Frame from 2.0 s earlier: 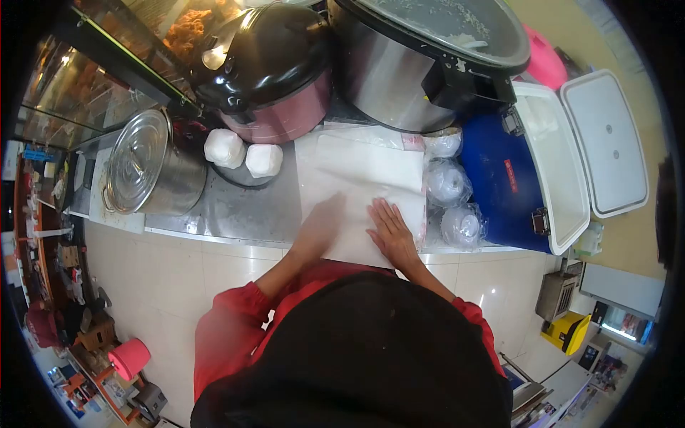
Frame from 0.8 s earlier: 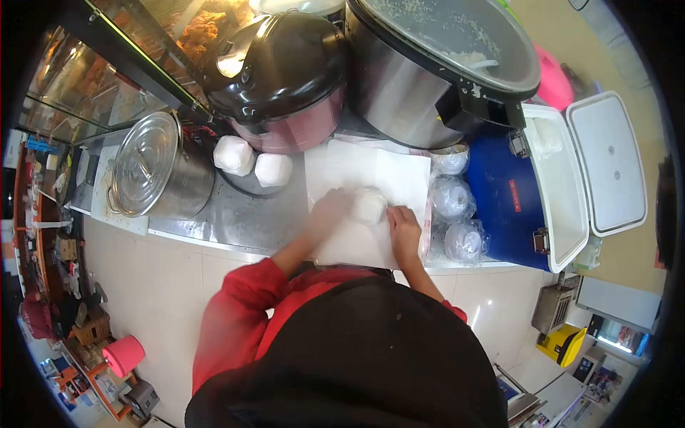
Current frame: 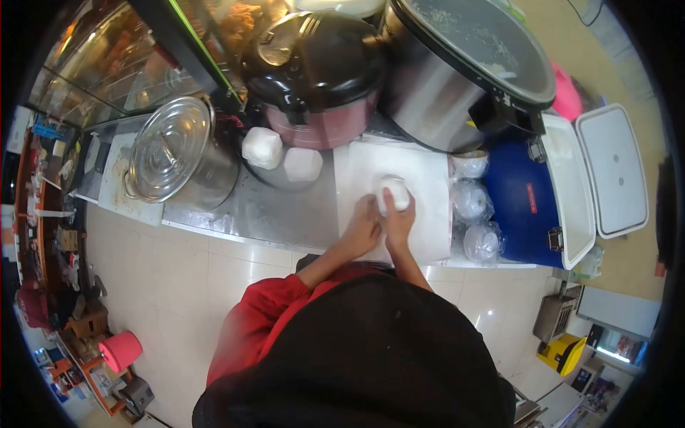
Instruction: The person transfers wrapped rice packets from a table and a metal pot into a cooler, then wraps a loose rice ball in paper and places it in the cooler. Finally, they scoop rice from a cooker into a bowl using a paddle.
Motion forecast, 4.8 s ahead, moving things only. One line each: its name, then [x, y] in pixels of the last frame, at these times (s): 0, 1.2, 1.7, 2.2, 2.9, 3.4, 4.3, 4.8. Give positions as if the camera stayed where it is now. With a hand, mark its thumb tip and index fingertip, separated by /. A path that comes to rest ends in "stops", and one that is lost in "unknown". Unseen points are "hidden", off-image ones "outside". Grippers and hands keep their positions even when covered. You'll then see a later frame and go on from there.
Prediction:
white paper-wrapped rice packet: [393, 195] [527, 250] [561, 231] [535, 231] [534, 236] stops
white paper-wrapped rice packet: [303, 165] [309, 165] [444, 186] [510, 204] [511, 210] [573, 198] [590, 220] [572, 220]
left hand: [378, 224]/[377, 202] [316, 166]/[295, 158] [455, 194]/[424, 159] [523, 214]/[490, 185] [509, 228]/[504, 188] [555, 208]/[580, 164] [548, 237]/[548, 241] [545, 216]/[543, 212]
right hand: [384, 194]/[404, 188] [516, 267]/[543, 238] [562, 243]/[564, 224] [534, 242]/[538, 230] [517, 230]/[510, 220] [608, 200]/[593, 175] [583, 230]/[594, 212] [574, 229]/[576, 217]

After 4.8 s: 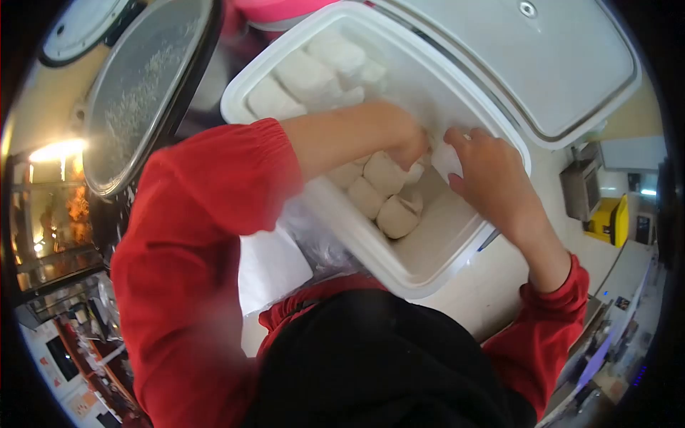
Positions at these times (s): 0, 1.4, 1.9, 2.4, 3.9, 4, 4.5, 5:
white paper-wrapped rice packet: [446, 160] hidden hidden hidden hidden hidden hidden [413, 202]
white paper-wrapped rice packet: [154, 271] [154, 271] [154, 271] [154, 271] [153, 269] [153, 276] [238, 368] [438, 170]
left hand: [405, 170]/[411, 158] [344, 180]/[338, 181] [346, 186]/[335, 186] [344, 186]/[332, 188] [156, 267]/[146, 271] [159, 274]/[147, 279] [247, 378]/[197, 333] [376, 222]/[366, 217]
right hand: [464, 172]/[458, 145] [416, 203]/[425, 191] [424, 189]/[429, 187] [440, 200]/[442, 197] [191, 352]/[178, 339] [190, 347]/[177, 332] [237, 388]/[204, 353] [445, 193]/[451, 148]

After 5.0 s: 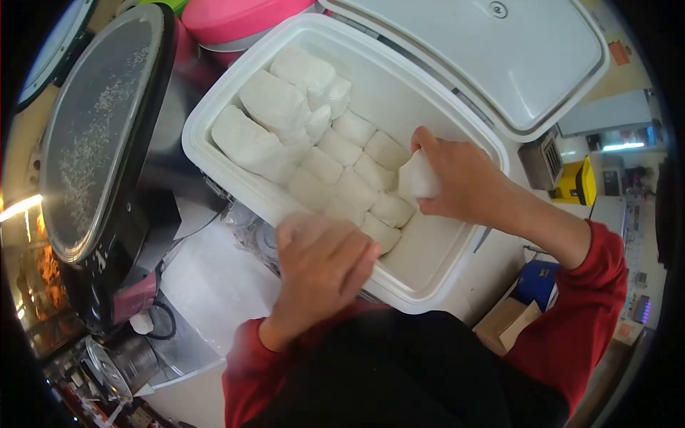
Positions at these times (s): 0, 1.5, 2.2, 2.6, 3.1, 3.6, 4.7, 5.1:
white paper-wrapped rice packet: [418, 179] hidden [405, 189] stops
white paper-wrapped rice packet: [141, 322] [139, 323] [245, 381] [445, 151] [408, 148] hidden [414, 154] [443, 145]
left hand: [371, 245]/[361, 242] [150, 312]/[130, 333] [262, 373]/[239, 384] [386, 233]/[382, 174] [390, 233]/[410, 195] [392, 230]/[405, 182] [362, 220]/[354, 189] [429, 210]/[430, 191]
right hand: [429, 200]/[429, 155] [381, 209]/[375, 174] outside/[195, 347] [444, 184]/[435, 125] [422, 163]/[409, 137] [413, 172]/[405, 160] [425, 178]/[415, 126] [449, 180]/[450, 129]

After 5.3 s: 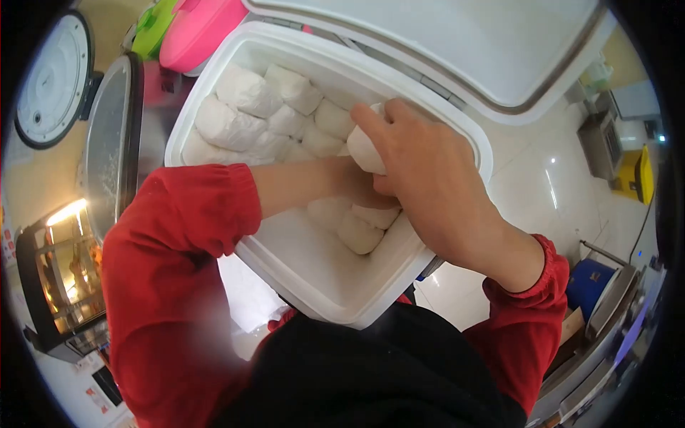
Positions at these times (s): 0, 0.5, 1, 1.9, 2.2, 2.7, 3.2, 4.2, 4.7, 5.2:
white paper-wrapped rice packet: [369, 144] [357, 171] hidden hidden hidden hidden hidden [378, 143] [394, 163] [413, 189]
left hand: [399, 218]/[415, 194] [375, 238]/[398, 193] [344, 250]/[371, 193] [247, 193]/[250, 174] [250, 195]/[251, 183] [248, 190]/[247, 180] [252, 195]/[253, 168] [412, 187]/[394, 158] [410, 184]/[386, 156] [368, 225]/[360, 184]
right hand: [395, 175]/[376, 125] [407, 182]/[383, 143] [393, 172]/[384, 156] [374, 166]/[357, 146] [384, 181]/[381, 169] [396, 174]/[394, 167] [333, 163]/[335, 147] [460, 181]/[435, 169] [469, 197]/[434, 193] [459, 190]/[436, 180]

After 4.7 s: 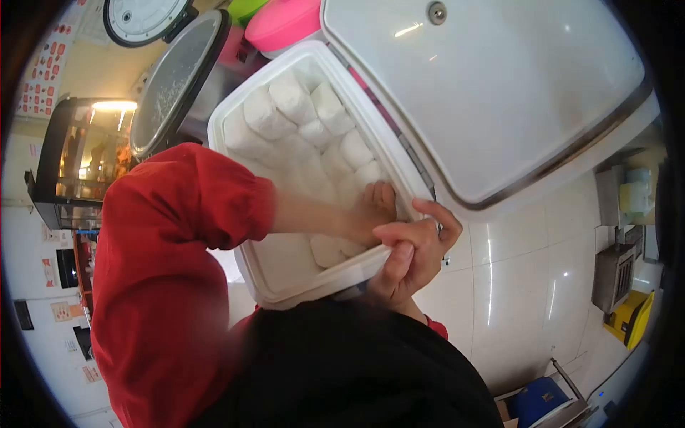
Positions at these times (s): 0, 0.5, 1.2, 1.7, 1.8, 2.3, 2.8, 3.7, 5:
white paper-wrapped rice packet: [370, 193] [368, 218] [371, 204] [355, 214] [357, 217] [157, 174] [209, 151] [188, 137] [127, 195]
left hand: [398, 225]/[391, 193] [339, 237]/[351, 204] [380, 231]/[392, 188] [364, 228]/[386, 206] [371, 218]/[393, 209] [201, 189]/[220, 124] [235, 178]/[203, 133] [245, 153]/[231, 116] [189, 149]/[260, 141]
right hand: [403, 242]/[381, 228] [403, 235]/[389, 219] [407, 244]/[396, 228] [406, 242]/[395, 226] [409, 241]/[398, 226] [386, 202]/[395, 180] [338, 234]/[393, 224] [319, 236]/[368, 230] [222, 215]/[225, 142]

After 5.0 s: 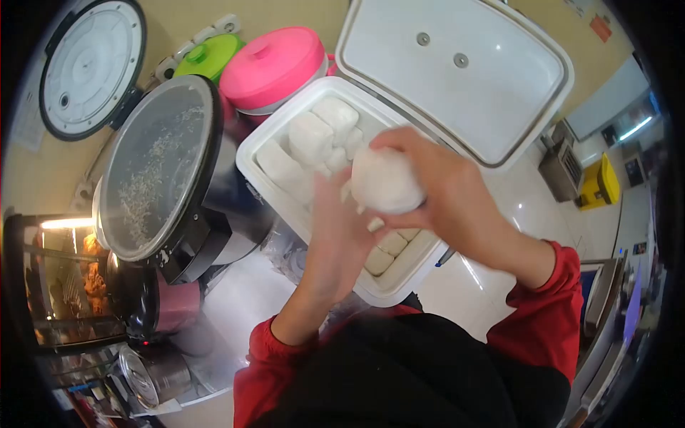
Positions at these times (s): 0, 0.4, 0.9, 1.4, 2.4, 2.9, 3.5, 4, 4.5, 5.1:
white paper-wrapped rice packet: [386, 180] [343, 218] [371, 232] [379, 242] [390, 199] [404, 199] hidden hidden hidden [396, 187]
left hand: [314, 174]/[364, 157] [289, 207]/[329, 165] [346, 216]/[362, 197] [380, 250]/[381, 218] [382, 218]/[378, 190] [350, 213]/[341, 188] [348, 212]/[344, 196] [348, 213]/[347, 197] [350, 212]/[351, 194] [333, 212]/[343, 204]
right hand: [379, 220]/[383, 146] [381, 255]/[381, 191] [394, 263]/[389, 257] [387, 229]/[369, 206] [386, 239]/[387, 152] [408, 209]/[402, 186] [412, 214]/[413, 197] [411, 221]/[417, 211] [423, 232]/[425, 228] [436, 146]/[444, 142]

